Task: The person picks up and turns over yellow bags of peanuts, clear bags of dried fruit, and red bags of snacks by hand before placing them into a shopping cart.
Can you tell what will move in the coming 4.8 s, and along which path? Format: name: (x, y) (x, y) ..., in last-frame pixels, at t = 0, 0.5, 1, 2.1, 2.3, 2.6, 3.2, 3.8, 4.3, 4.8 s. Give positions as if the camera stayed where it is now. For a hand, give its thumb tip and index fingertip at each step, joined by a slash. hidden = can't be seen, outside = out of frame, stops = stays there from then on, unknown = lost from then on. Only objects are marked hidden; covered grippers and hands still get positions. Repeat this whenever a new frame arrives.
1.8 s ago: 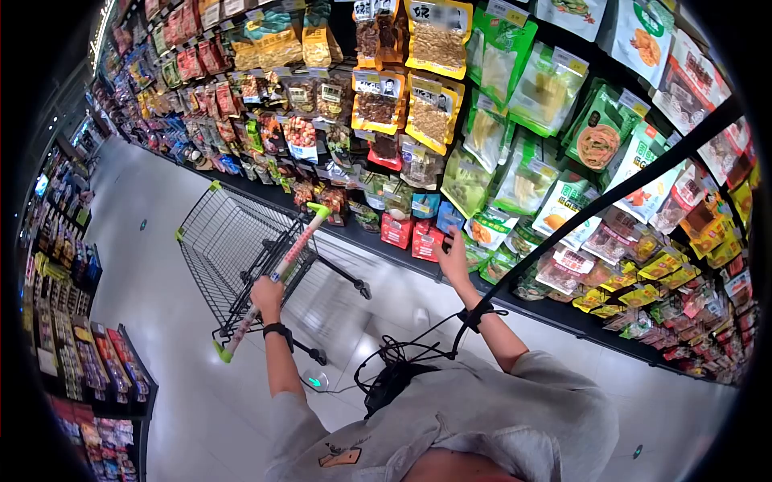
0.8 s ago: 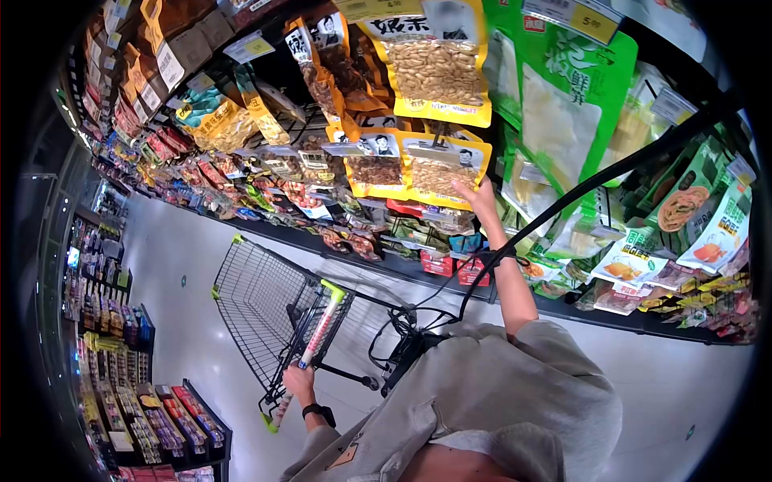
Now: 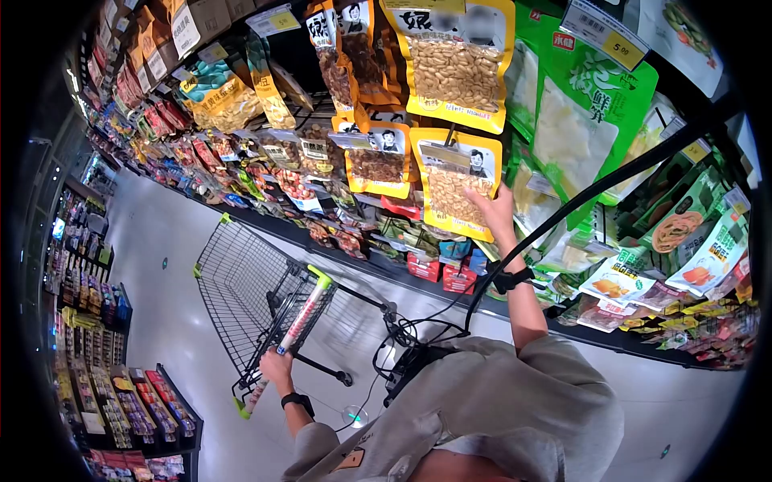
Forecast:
wire shopping cart with green corners: (259, 296) (262, 296) (281, 304) (276, 333) stops
bunch of yellow peanut bags: (457, 183) (458, 203) (421, 238) (374, 262) (374, 265) (371, 254) (320, 282) (316, 299) (325, 297) (319, 301)
left hand: (281, 349)/(276, 351) (291, 346)/(286, 346) (339, 345)/(321, 329) (367, 290)/(359, 277) (341, 287)/(352, 276) (334, 287)/(344, 279) (324, 299)/(328, 288) (304, 314)/(310, 301) (291, 314)/(313, 293) (316, 317)/(315, 301)
right hand: (468, 188)/(476, 178) (469, 207)/(475, 196) (441, 236)/(440, 218) (412, 261)/(408, 250) (412, 261)/(406, 254) (421, 251)/(418, 237) (353, 337)/(333, 308) (381, 282)/(373, 253) (382, 289)/(373, 276) (376, 291)/(368, 279)

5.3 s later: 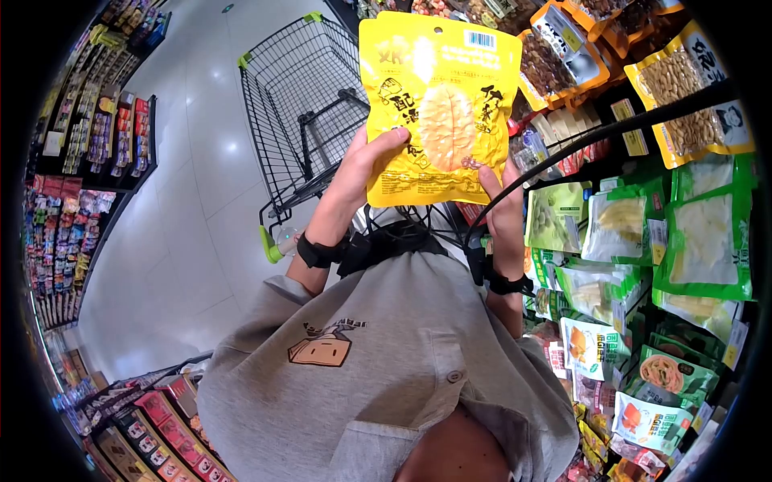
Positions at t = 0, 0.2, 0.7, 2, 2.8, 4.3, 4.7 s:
bunch of yellow peanut bags: (439, 112) (445, 109) (449, 103) (413, 138) (472, 120) (545, 130) (457, 96)
left hand: (404, 128)/(411, 114) (410, 135)/(411, 115) (419, 151)/(411, 116) (388, 130)/(391, 115) (400, 134)/(392, 96) (439, 136)/(445, 103) (405, 98)/(406, 84)
right hand: (481, 162)/(477, 140) (480, 166)/(477, 144) (474, 174)/(477, 146) (464, 167)/(455, 149) (494, 148)/(472, 135) (504, 150)/(493, 143) (514, 151)/(528, 133)

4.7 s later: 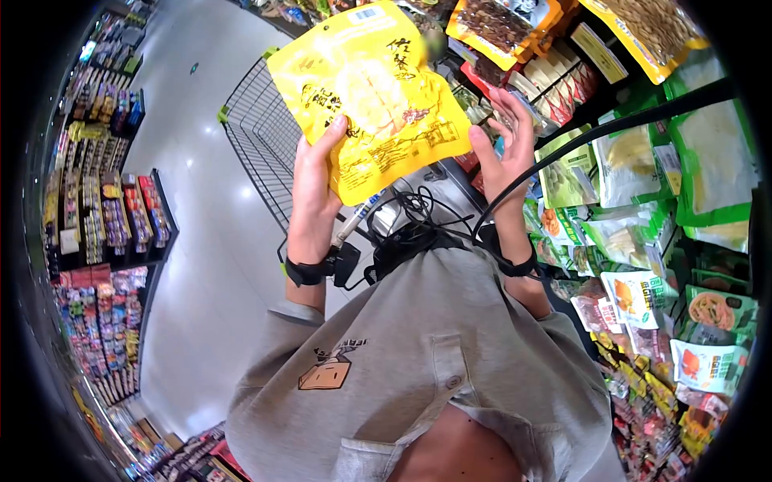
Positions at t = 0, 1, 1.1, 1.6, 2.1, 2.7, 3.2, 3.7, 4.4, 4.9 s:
bunch of yellow peanut bags: (368, 101) (290, 130) (277, 150) (350, 146) stops
orange snack bag: (501, 24) (501, 24) (501, 24) (501, 24) (500, 21) (481, 32) (468, 83) (462, 103) (440, 103) (431, 109)
left hand: (345, 115)/(347, 98) (280, 134)/(271, 125) (281, 153)/(261, 143) (511, 67)/(476, 5) (525, 27)/outside (459, 11)/(460, 15) (422, 43)/(431, 37) (417, 60)/(430, 61) (385, 70)/(392, 62) (374, 84)/(379, 75)
right hand: (477, 124)/(487, 99) (517, 126)/(480, 126) (529, 126)/(491, 127) (544, 122)/(489, 129) (593, 166)/(543, 160) (566, 153)/(515, 157) (516, 144)/(508, 129) (517, 146)/(496, 130) (473, 162)/(472, 142) (466, 158)/(465, 147)

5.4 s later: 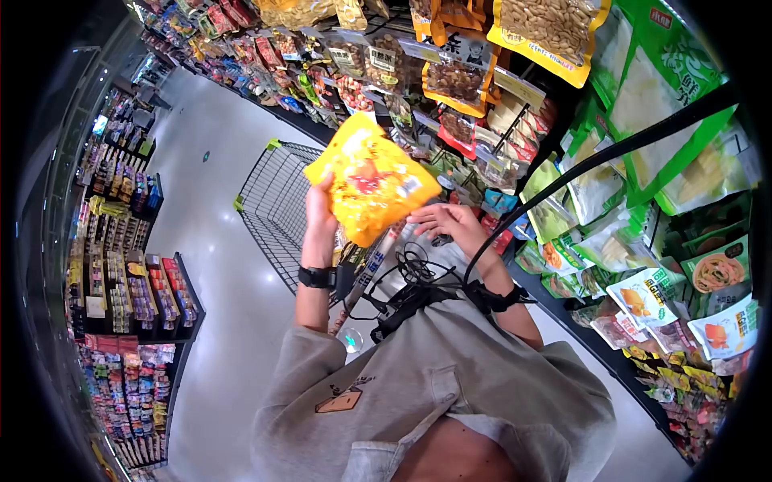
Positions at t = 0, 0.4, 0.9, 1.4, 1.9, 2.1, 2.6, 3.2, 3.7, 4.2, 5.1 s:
orange snack bag: (370, 180) (311, 219) hidden hidden hidden hidden hidden (348, 228) (348, 228) (348, 228) hidden
orange snack bag: (458, 75) (458, 75) (458, 75) (458, 73) (460, 67) (459, 63) (461, 67) (446, 88) (429, 158) (419, 181) (317, 216)
left hand: (331, 171)/(337, 165) (297, 226)/(298, 220) (349, 148)/(354, 145) (474, 78)/(441, 61) (482, 74)/(443, 44) (482, 71)/(449, 46) (458, 73)/(450, 54) (430, 97)/(430, 92) (388, 136)/(399, 133) (380, 152)/(392, 150) (290, 208)/(286, 207)
right hand: (430, 212)/(418, 211) (466, 184)/(446, 198) (459, 178)/(444, 190) (486, 183)/(469, 192) (509, 194)/(491, 201) (512, 192)/(494, 200) (514, 197)/(496, 204) (517, 197)/(499, 202) (485, 201)/(473, 198) (465, 213)/(454, 212) (485, 209)/(466, 218)

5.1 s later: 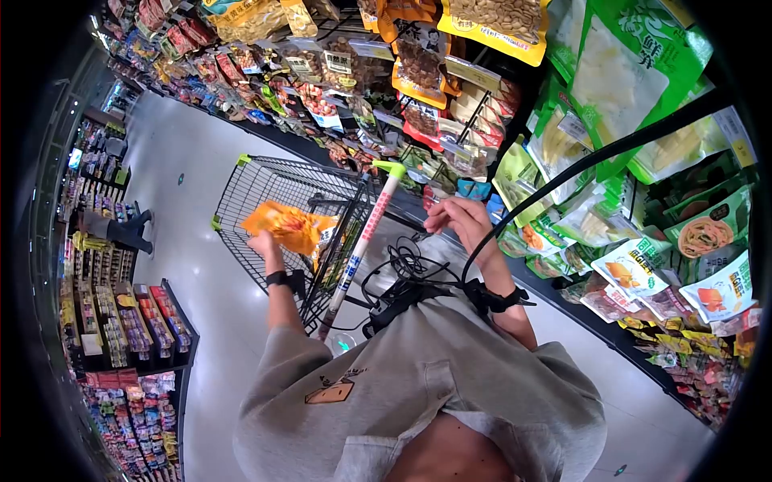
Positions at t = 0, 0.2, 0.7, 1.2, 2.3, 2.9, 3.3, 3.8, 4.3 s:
orange snack bag: (289, 227) (319, 231) stops
pair of orange snack bags: (421, 67) (421, 67) (417, 69) (416, 67) (387, 82) (370, 161) (371, 186) (372, 194) (374, 181)
left hand: (264, 222)/(261, 221) (307, 174)/(304, 170) (466, 66)/(429, 41) (458, 62)/(435, 59) (374, 84)/(380, 71) (335, 145)/(337, 133) (331, 173)/(332, 162) (332, 177)/(330, 167) (332, 171)/(331, 159)
right hand: (450, 200)/(432, 212) (442, 199)/(426, 211) (487, 210)/(472, 218) (509, 211)/(494, 211) (466, 192)/(454, 199) (454, 187)/(446, 181) (424, 206)/(421, 214) (410, 211)/(407, 223) (405, 199)/(400, 205)

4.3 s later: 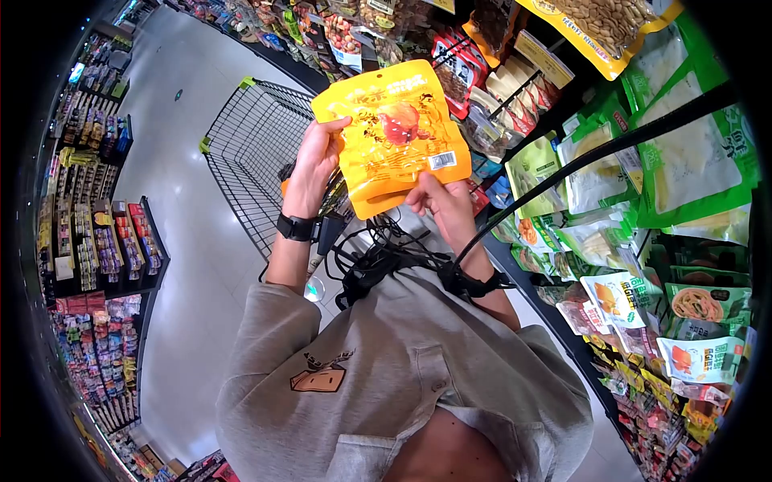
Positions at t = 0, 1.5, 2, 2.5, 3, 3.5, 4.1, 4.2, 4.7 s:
pair of orange snack bags: (392, 136) (386, 137) (382, 135) (348, 146) (238, 152) (280, 191) (296, 158) stops
left hand: (348, 114)/(350, 101) (312, 118)/(324, 113) (311, 120)/(321, 115) (319, 120)/(324, 114) (226, 179)/(230, 167) (266, 211)/(265, 204) (352, 197)/(336, 188) (365, 210)/(341, 193) (353, 216)/(347, 205)
right hand: (427, 168)/(419, 172) (470, 161)/(454, 164) (467, 164)/(456, 166) (407, 175)/(399, 180) (428, 158)/(405, 179) (426, 155)/(403, 178) (438, 157)/(416, 176) (438, 158)/(416, 176) (428, 162)/(410, 178)

